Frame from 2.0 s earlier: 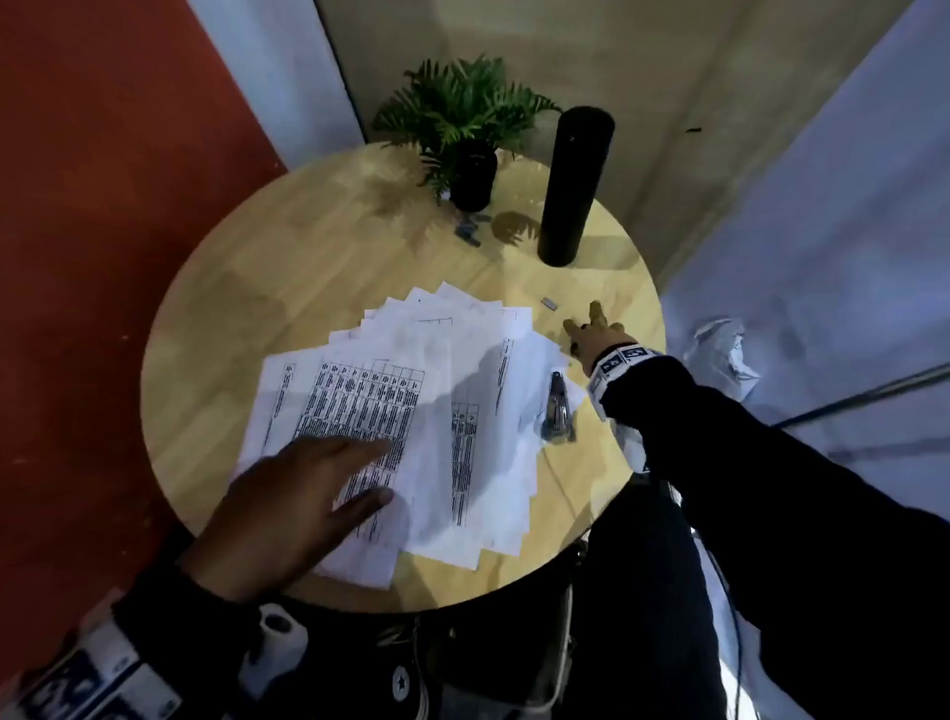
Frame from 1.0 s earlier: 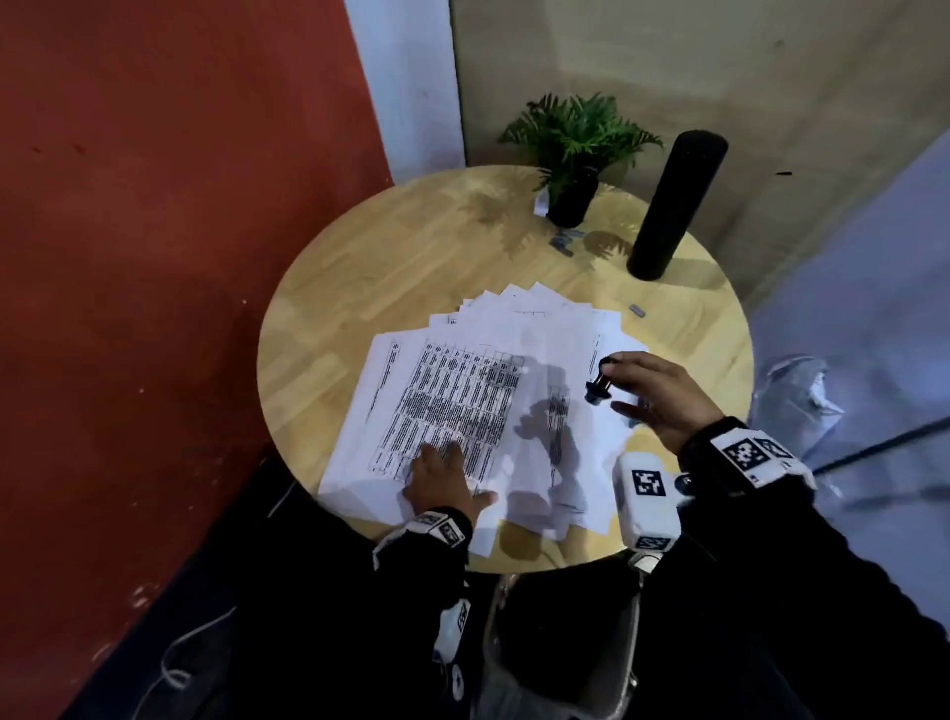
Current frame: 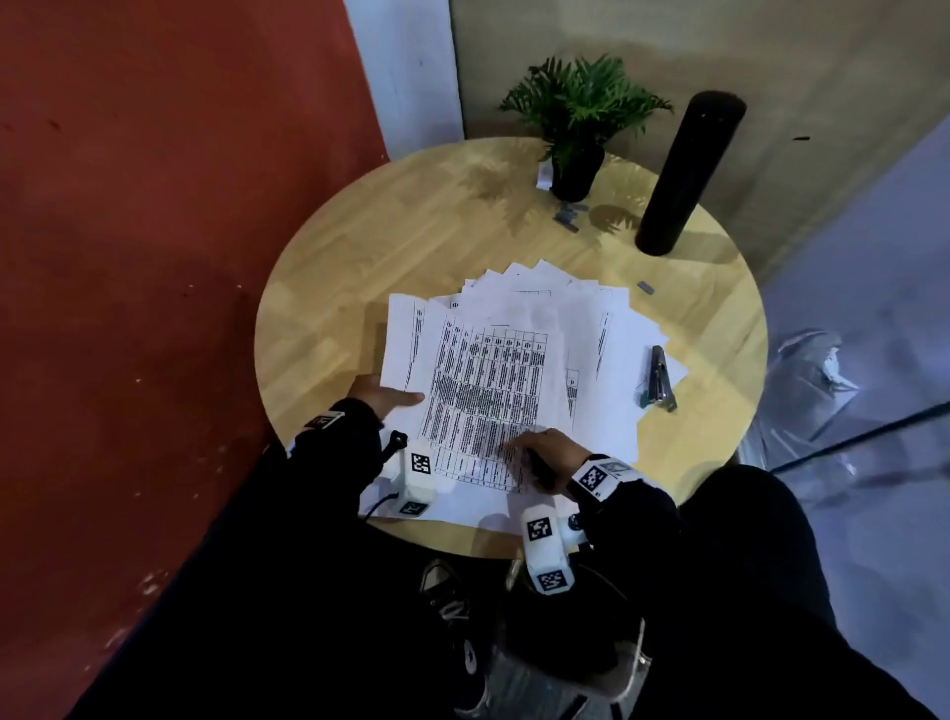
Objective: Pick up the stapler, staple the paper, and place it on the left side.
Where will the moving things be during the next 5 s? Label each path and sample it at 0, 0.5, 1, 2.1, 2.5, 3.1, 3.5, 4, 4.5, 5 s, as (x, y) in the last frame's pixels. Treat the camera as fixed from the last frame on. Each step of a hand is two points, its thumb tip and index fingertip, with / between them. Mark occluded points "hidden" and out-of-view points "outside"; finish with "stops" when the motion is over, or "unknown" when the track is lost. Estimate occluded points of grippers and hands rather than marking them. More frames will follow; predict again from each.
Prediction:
black staple remover: (540, 468) (621, 328) (619, 310) (680, 249) (738, 226) (542, 303) (551, 275) (561, 284) (556, 293) (555, 295)
printed sheets with bold table: (478, 404) (483, 355) (485, 315) (539, 314) (514, 315) (495, 358) (489, 374) (508, 382) stops
left hand: (425, 397)/(406, 385) (425, 384)/(431, 342) (396, 343)/(405, 318) (514, 226)/(478, 242) (495, 257)/(493, 259) (523, 275)/(513, 251) (518, 246)/(528, 231) (529, 251)/(535, 230) (526, 259)/(543, 247) (505, 261)/(533, 243)
right hand: (508, 442)/(523, 454) (601, 293)/(622, 293) (589, 275)/(615, 276) (621, 266)/(640, 225) (691, 185)/(714, 190) (485, 320)/(527, 268) (521, 318)/(531, 245) (534, 309)/(518, 253) (535, 316)/(511, 264) (535, 314)/(512, 265)

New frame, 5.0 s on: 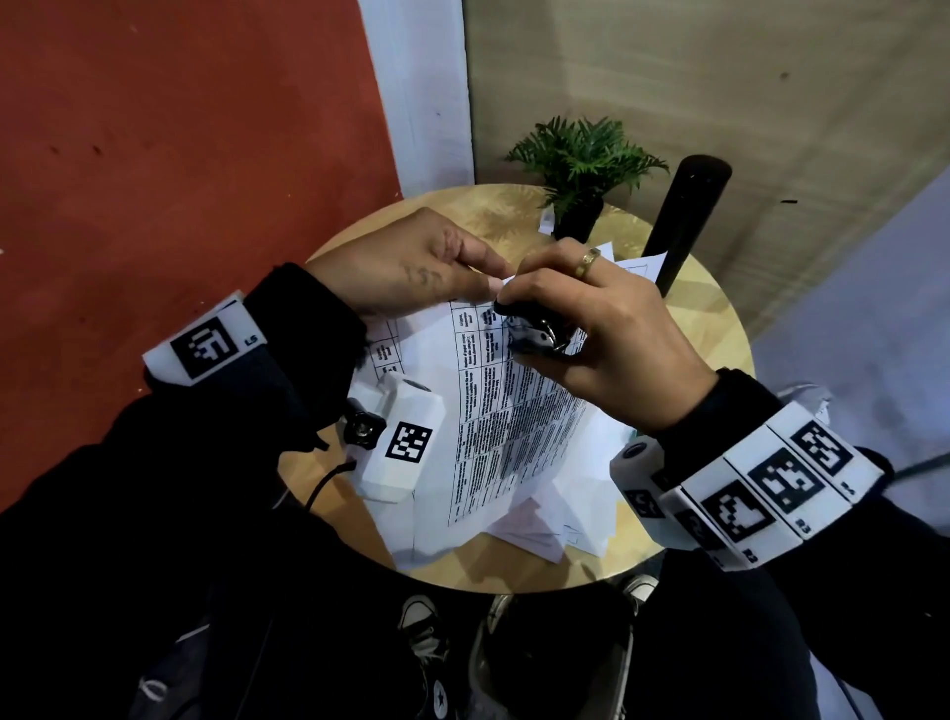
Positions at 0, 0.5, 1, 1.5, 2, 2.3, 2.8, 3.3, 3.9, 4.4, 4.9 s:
black staple remover: (537, 328) (536, 327) (527, 318) (513, 330) (510, 319) (563, 303) (589, 316) (558, 318) (544, 314) (564, 264) (571, 275)
printed sheets with bold table: (487, 408) (483, 409) (486, 399) (470, 409) (467, 400) (486, 376) (517, 411) (506, 413) (505, 389) (487, 390) (490, 357)
left hand: (494, 294)/(521, 280) (493, 298)/(524, 283) (511, 297)/(534, 288) (482, 312)/(508, 303) (484, 317)/(508, 300) (508, 326)/(523, 303) (544, 318)/(561, 272) (520, 287)/(543, 263) (530, 301)/(541, 261) (518, 316)/(524, 264) (537, 280)/(519, 227)
right hand: (519, 345)/(499, 299) (512, 348)/(498, 301) (501, 343)/(489, 293) (497, 363)/(476, 301) (484, 355)/(477, 299) (519, 344)/(532, 271) (535, 357)/(551, 276) (525, 347)/(520, 279) (510, 336)/(506, 294) (519, 311)/(534, 260) (517, 283)/(530, 295)

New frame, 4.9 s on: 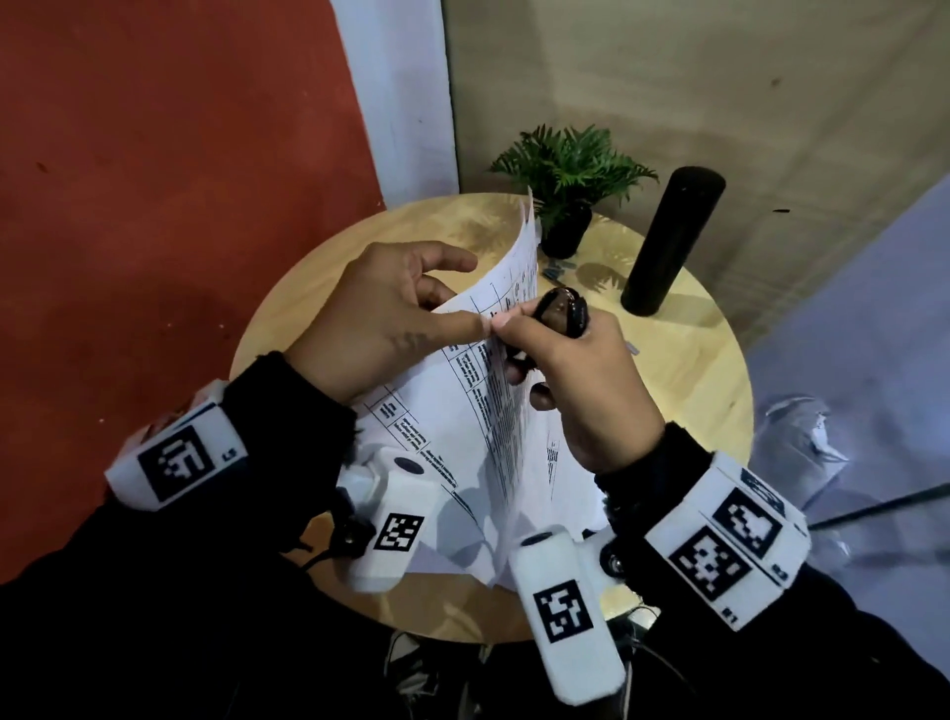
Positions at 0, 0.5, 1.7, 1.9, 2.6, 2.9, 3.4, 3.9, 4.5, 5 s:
black staple remover: (558, 315) (525, 342) (519, 281) (537, 270) (495, 331) (503, 328) (504, 330) (503, 340) (560, 288) (543, 328)
printed sheets with bold table: (468, 408) (465, 422) (465, 365) (464, 351) (436, 425) (435, 434) (448, 441) (443, 442) (459, 425) (465, 411)
left hand: (519, 326)/(499, 260) (489, 330)/(490, 293) (469, 333)/(476, 288) (455, 312)/(441, 310) (464, 324)/(473, 249) (451, 298)/(469, 233) (484, 302)/(470, 229) (476, 298)/(489, 246) (492, 339)/(485, 224) (509, 359)/(501, 226)
right hand: (498, 321)/(511, 339) (490, 327)/(491, 327) (475, 281)/(482, 263) (490, 276)/(500, 270) (456, 375)/(464, 292) (459, 372)/(477, 286) (466, 377)/(477, 290) (458, 371)/(475, 308) (506, 316)/(536, 266) (478, 328)/(486, 353)

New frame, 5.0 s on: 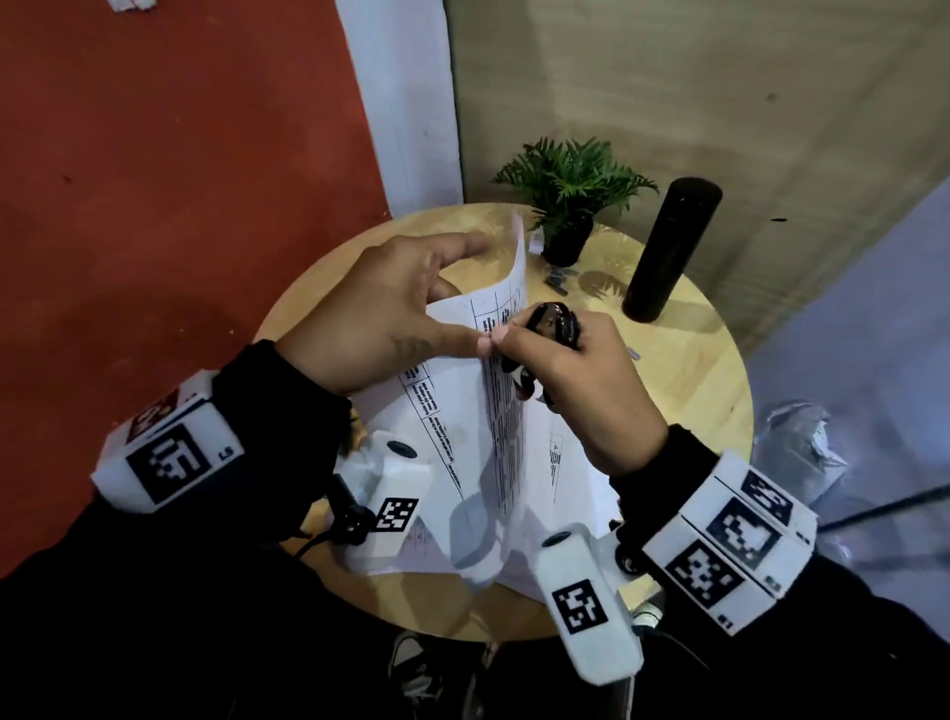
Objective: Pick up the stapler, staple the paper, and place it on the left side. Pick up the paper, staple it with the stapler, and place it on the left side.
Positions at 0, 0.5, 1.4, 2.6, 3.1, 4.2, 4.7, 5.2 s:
black staple remover: (546, 330) (564, 330) (586, 352) (583, 287) (477, 511) (561, 459) (570, 465) (569, 466)
printed sheets with bold table: (472, 408) (471, 401) (517, 338) (386, 326) (291, 438) (315, 383) (326, 384) (326, 384)
printed sheets with lighter table: (423, 549) (423, 549) (423, 549) (423, 549) (423, 549) (423, 549) (423, 549) (499, 430)
left hand: (514, 358)/(506, 234) (527, 336)/(513, 234) (484, 295)/(495, 253) (366, 296)/(357, 287) (257, 408)/(238, 411) (344, 496)/(349, 417) (468, 433)/(417, 408) (445, 423)/(429, 425)
right hand: (485, 330)/(492, 354) (512, 339)/(513, 350) (548, 366)/(542, 365) (540, 289)/(555, 293) (470, 507)/(463, 487) (545, 457)/(582, 450) (553, 466)/(587, 460) (554, 465)/(586, 460)

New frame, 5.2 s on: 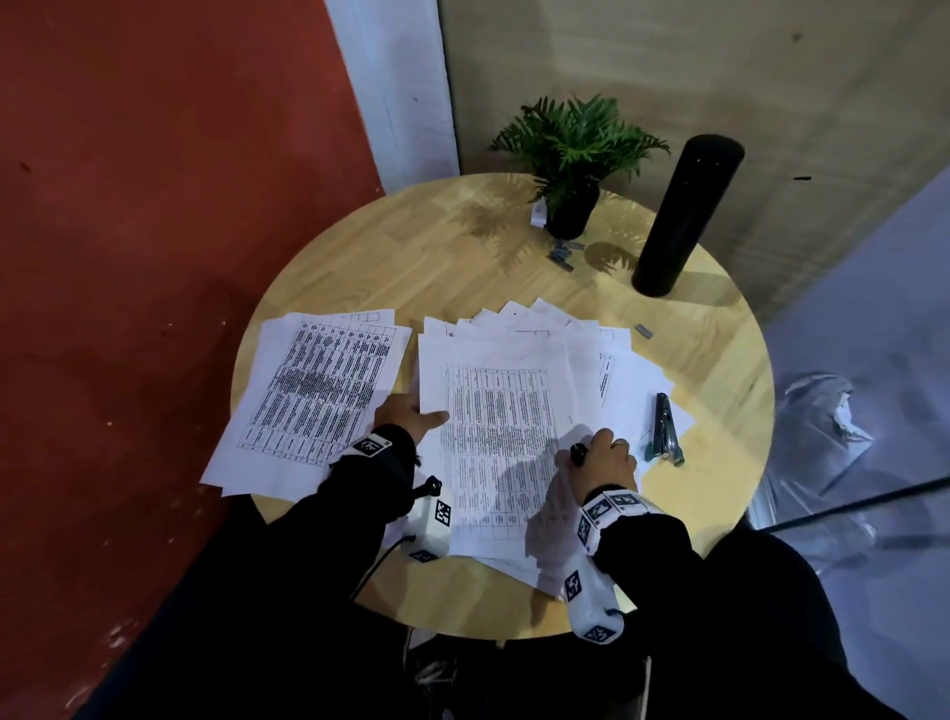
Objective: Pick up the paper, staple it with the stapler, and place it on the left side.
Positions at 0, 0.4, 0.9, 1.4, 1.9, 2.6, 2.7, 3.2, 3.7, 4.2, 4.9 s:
black staple remover: (579, 453) (585, 449) (595, 441) (641, 327) (703, 267) (573, 255) (575, 259) (681, 236) (523, 325) (513, 328) (519, 336)
printed sheets with lighter table: (500, 441) (497, 446) (502, 442) (493, 346) hidden hidden hidden hidden hidden hidden hidden
left hand: (448, 412)/(431, 414) (433, 403)/(410, 383) (431, 433)/(428, 411) (412, 367)/(411, 340) (384, 264)/(385, 239) (477, 267)/(382, 111) (515, 309)/(479, 205) (466, 301)/(435, 301) (465, 296)/(421, 335) (485, 279)/(436, 317) (491, 282)/(460, 322)
right hand: (563, 452)/(596, 446) (568, 454)/(598, 449) (576, 444)/(600, 445) (602, 326)/(616, 317) (660, 239)/(679, 213) (546, 255)/(546, 244) (535, 264)/(545, 257) (578, 297)/(666, 197) (483, 369)/(481, 273) (476, 370)/(473, 279) (491, 374)/(479, 286)

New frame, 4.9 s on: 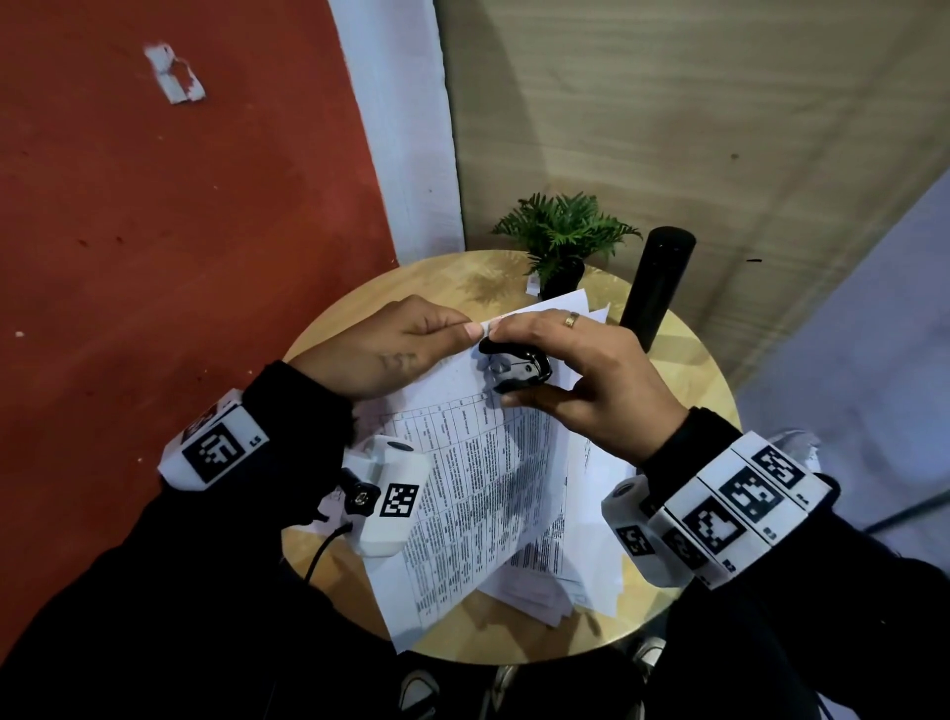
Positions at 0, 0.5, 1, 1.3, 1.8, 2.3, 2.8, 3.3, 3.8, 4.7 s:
black staple remover: (515, 365) (517, 371) (587, 328) (567, 358) (546, 347) (549, 350) (592, 330) (622, 334) (537, 351) (517, 375)
printed sheets with lighter table: (468, 475) (466, 485) (479, 468) (465, 442) (463, 443) (477, 414) (475, 390) (472, 394) (455, 452) (455, 490)
left hand: (496, 327)/(471, 361) (499, 333)/(463, 365) (492, 328)/(465, 368) (500, 320)/(463, 362) (500, 345)/(493, 358) (490, 344)/(479, 349) (471, 345)/(479, 334) (489, 334)/(479, 337) (484, 351)/(456, 367) (486, 339)/(439, 353)
right hand: (496, 390)/(488, 331) (493, 388)/(494, 346) (542, 363)/(555, 307) (509, 345)/(532, 371) (493, 343)/(501, 350) (494, 356)/(515, 377) (547, 332)/(579, 290) (578, 312)/(598, 286) (505, 382)/(530, 324) (495, 396)/(494, 348)

